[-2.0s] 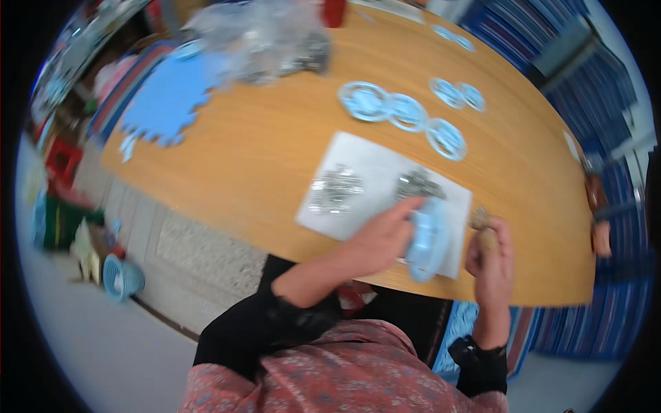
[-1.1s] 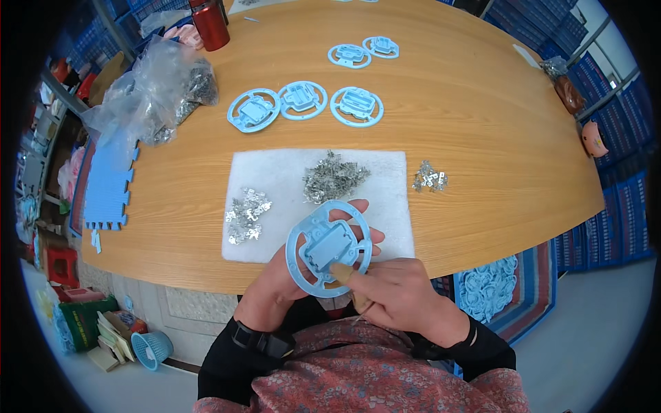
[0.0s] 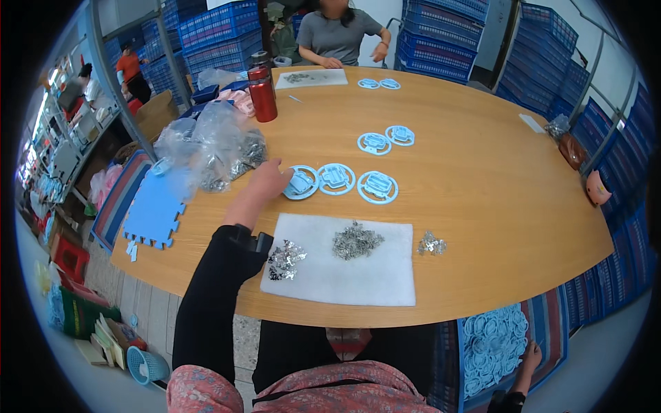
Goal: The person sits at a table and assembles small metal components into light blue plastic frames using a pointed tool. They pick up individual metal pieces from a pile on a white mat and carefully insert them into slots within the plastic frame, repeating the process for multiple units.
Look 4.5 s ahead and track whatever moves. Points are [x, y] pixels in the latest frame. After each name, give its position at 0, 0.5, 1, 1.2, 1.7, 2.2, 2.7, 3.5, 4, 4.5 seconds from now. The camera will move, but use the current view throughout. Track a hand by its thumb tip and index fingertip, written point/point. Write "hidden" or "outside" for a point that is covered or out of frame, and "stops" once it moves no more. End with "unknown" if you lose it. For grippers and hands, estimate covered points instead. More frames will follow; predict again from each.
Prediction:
light blue plastic wheel frame: [299, 183] [322, 185] [349, 268] [360, 276] [361, 268] [362, 271] [343, 290] [346, 296] stops
thin pointed metal tool: hidden hidden [397, 266] [409, 262] [377, 321] [412, 267] [407, 255] [390, 232] [363, 261] [369, 264]
left hand: [287, 168]/[278, 164] [301, 173]/[302, 171] [323, 256]/[327, 252] [334, 265]/[338, 259] [339, 260]/[351, 253] [339, 261]/[351, 250] [333, 258]/[344, 261] [340, 265]/[348, 266] [343, 263]/[349, 265] [348, 272]/[348, 271]
right hand: [533, 339]/[530, 342] [496, 276]/[490, 272] [371, 272]/[369, 260] [380, 275]/[376, 269] [369, 311]/[370, 293] [387, 274]/[381, 269] [399, 262]/[400, 254] [389, 243]/[392, 240] [362, 269]/[362, 261] [361, 272]/[360, 263]

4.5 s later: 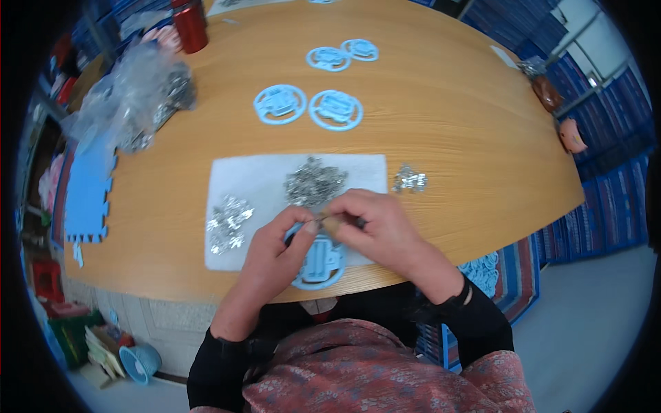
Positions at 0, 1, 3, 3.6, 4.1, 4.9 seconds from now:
light blue plastic wheel frame: [315, 256] [310, 256] [328, 260] stops
thin pointed metal tool: [342, 217] [401, 189] [364, 240] [346, 245] [353, 241] [361, 232]
small metal spring contact: [318, 219] [348, 204] stops
small flat metal contact plate: hidden [394, 186] [343, 240] [336, 245] hidden hidden
left hand: [314, 227]/[314, 225] [304, 224]/[309, 222] [320, 229]/[330, 225] [333, 240]/[331, 225] [322, 232]/[325, 218] [331, 242]/[328, 234]
right hand: [333, 228]/[330, 215] [402, 199]/[409, 194] [355, 252]/[353, 237] [353, 251]/[352, 240] [356, 249]/[355, 235] [359, 251]/[358, 238]

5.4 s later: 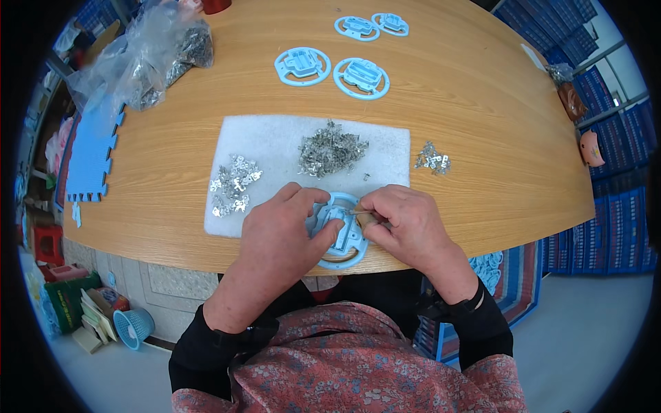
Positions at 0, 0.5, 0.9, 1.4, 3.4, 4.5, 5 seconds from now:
thin pointed metal tool: [362, 212] [363, 219] [364, 223] [377, 224] hidden [372, 219] [374, 224]
left hand: [334, 226]/[323, 199] [330, 224]/[325, 201] [327, 224]/[319, 187] [340, 223]/[326, 190] [341, 202]/[339, 195] stops
right hand: [367, 224]/[368, 209] [364, 226]/[371, 213] [363, 228]/[372, 216] [371, 226]/[375, 216] [380, 237]/[363, 204] stops

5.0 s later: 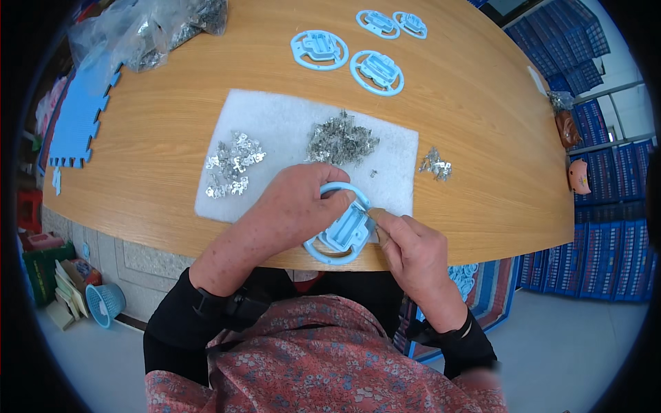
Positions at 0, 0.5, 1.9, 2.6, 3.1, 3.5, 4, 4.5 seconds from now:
light blue plastic wheel frame: [339, 223] [321, 215] [334, 220] stops
thin pointed metal tool: [374, 220] hidden hidden hidden [365, 204] [373, 193] [366, 205] [374, 206]
left hand: [345, 194]/[339, 184] [334, 189]/[329, 175] [343, 194]/[334, 182] [346, 196]/[336, 183] [346, 196]/[336, 182] [347, 195]/[338, 183] [345, 196]/[337, 182] [349, 196]/[341, 186]
right hand: [382, 236]/[373, 215] [371, 226]/[359, 210] [388, 237]/[371, 210] [363, 249]/[360, 221] [370, 219]/[373, 204] [375, 214]/[375, 207] [369, 222]/[374, 207] [369, 222]/[378, 207]

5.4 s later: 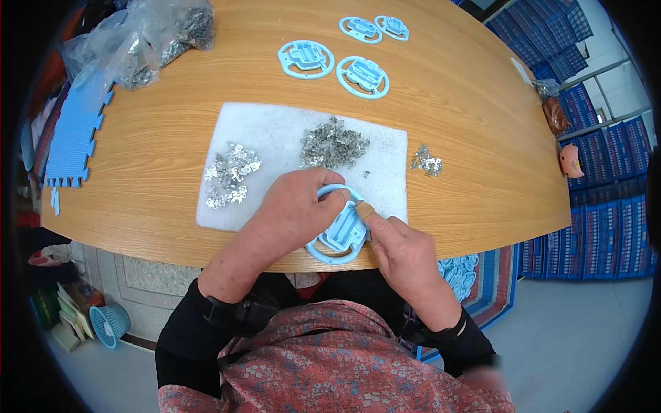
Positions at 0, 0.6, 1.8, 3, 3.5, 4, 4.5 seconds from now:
light blue plastic wheel frame: [336, 224] [335, 224] [337, 224] [343, 223] [352, 210] [318, 206] [307, 210]
thin pointed metal tool: [368, 205] [366, 203] [372, 217] [404, 200] [392, 157] [408, 189] [358, 216]
left hand: [343, 194]/[336, 187] [345, 196]/[337, 188] [343, 196]/[334, 187] [347, 196]/[344, 186] [334, 168]/[341, 159] [327, 181]/[346, 176] [326, 192]/[351, 179]
right hand: [378, 238]/[369, 208] [367, 221]/[374, 207] [381, 231]/[373, 213] [393, 224]/[393, 203] [381, 177]/[366, 181] [393, 208]/[379, 177] [355, 232]/[350, 193]

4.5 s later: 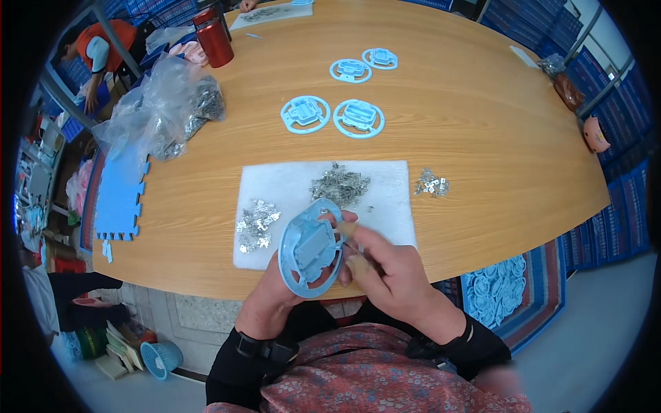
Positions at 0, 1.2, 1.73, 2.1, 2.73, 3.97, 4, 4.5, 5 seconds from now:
light blue plastic wheel frame: [312, 248] [343, 258] [343, 257] [343, 257] [319, 262] [372, 250] [375, 249] [338, 259] [333, 258]
thin pointed metal tool: [354, 248] hidden hidden hidden [359, 263] hidden hidden [409, 213] [393, 218]
small metal spring contact: [370, 209] [370, 209] [370, 209] [370, 209] [370, 209] [370, 209] [370, 209] [370, 209] [366, 226]
left hand: [322, 232]/[348, 217] [330, 247]/[330, 227] [333, 247]/[330, 228] [332, 245]/[329, 226] [331, 259]/[340, 228] [334, 254]/[341, 216] [328, 258]/[334, 209] [336, 253]/[338, 232] [336, 236]/[342, 237]
right hand: [353, 261]/[345, 229] [374, 263]/[363, 247] [378, 265]/[368, 248] [374, 264]/[363, 247] [364, 273]/[348, 238] [386, 281]/[388, 264] [396, 273]/[396, 262] [388, 228]/[384, 214] [373, 232]/[371, 222]

